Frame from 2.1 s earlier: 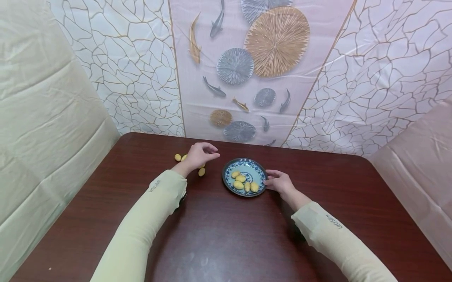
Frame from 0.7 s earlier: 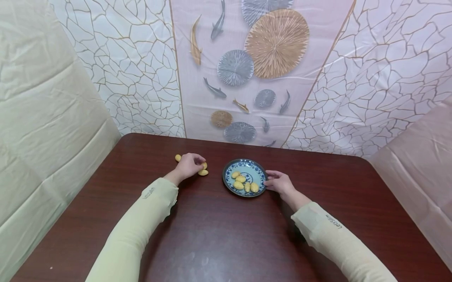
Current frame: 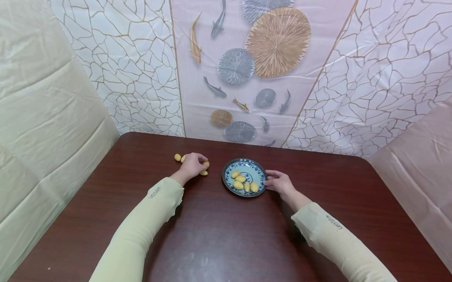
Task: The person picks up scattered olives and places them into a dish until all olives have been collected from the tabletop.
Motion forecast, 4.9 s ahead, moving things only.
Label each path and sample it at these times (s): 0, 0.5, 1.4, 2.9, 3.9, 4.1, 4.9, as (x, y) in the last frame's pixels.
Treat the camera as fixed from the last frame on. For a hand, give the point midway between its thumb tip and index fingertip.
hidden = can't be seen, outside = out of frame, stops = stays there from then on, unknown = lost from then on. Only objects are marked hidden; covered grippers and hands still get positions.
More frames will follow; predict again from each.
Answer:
yellow-green olive: (206, 164) (206, 156) (224, 155) (235, 169) stops
left hand: (212, 163) (212, 156) (230, 154) (241, 164) (215, 161) (212, 165) (207, 171)

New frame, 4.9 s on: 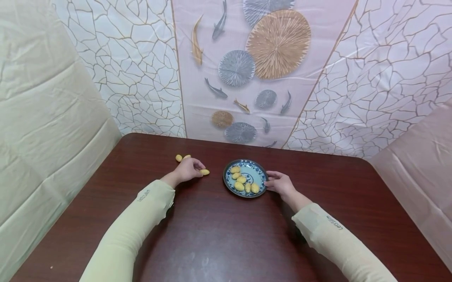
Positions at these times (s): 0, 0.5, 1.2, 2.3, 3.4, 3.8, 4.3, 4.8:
yellow-green olive: (204, 172) (209, 170) (218, 165) (238, 163) (244, 167) (245, 171) stops
left hand: (208, 172) (213, 170) (222, 165) (242, 162) (249, 167) (250, 170) (244, 162) (224, 154)

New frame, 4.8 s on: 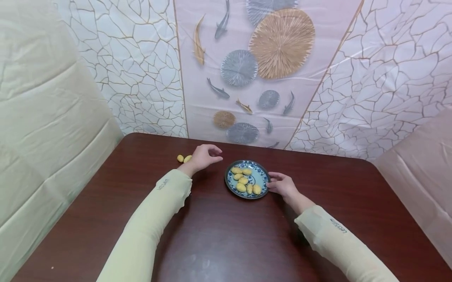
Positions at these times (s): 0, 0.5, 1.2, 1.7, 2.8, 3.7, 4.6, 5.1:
yellow-green olive: (180, 158) (180, 158) (180, 158) (180, 158) (178, 157) (187, 149) (208, 151) (218, 154)
left hand: (226, 155) (205, 148) (189, 151) (187, 156) (184, 155) (192, 149) (214, 151) (224, 153)

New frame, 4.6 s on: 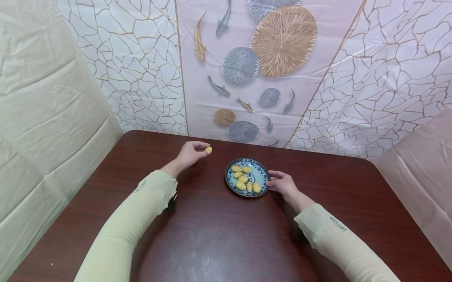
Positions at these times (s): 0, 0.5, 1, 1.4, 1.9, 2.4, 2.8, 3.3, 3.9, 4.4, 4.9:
yellow-green olive: (208, 150) (218, 152) (230, 156) (238, 161) (248, 169) (250, 173) stops
left hand: (215, 149) (224, 151) (235, 156) (244, 160) (253, 168) (256, 173) (257, 174) (248, 165) (218, 148) (197, 145) (194, 153)

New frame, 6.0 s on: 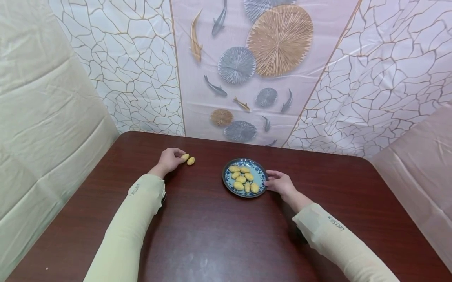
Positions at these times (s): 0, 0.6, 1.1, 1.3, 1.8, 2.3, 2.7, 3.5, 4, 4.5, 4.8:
yellow-green olive: (184, 157) (185, 152) (194, 150) (199, 149) (209, 150) (222, 152) (232, 155) (247, 160) (253, 163) (254, 168) (254, 171)
left hand: (190, 156) (191, 151) (200, 149) (205, 149) (215, 149) (228, 152) (237, 154) (251, 160) (257, 162) (259, 167) (260, 168)

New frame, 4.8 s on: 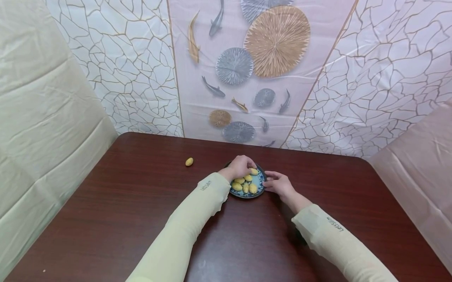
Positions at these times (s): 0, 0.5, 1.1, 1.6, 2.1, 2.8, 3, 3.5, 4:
yellow-green olive: (189, 161) (189, 161) (189, 161) (189, 161) (189, 161) (190, 162) (190, 161) (193, 160) (202, 160)
left hand: (258, 169) (257, 164) (237, 151) (215, 147) (201, 152) (195, 161) (195, 161) (199, 160) (209, 159)

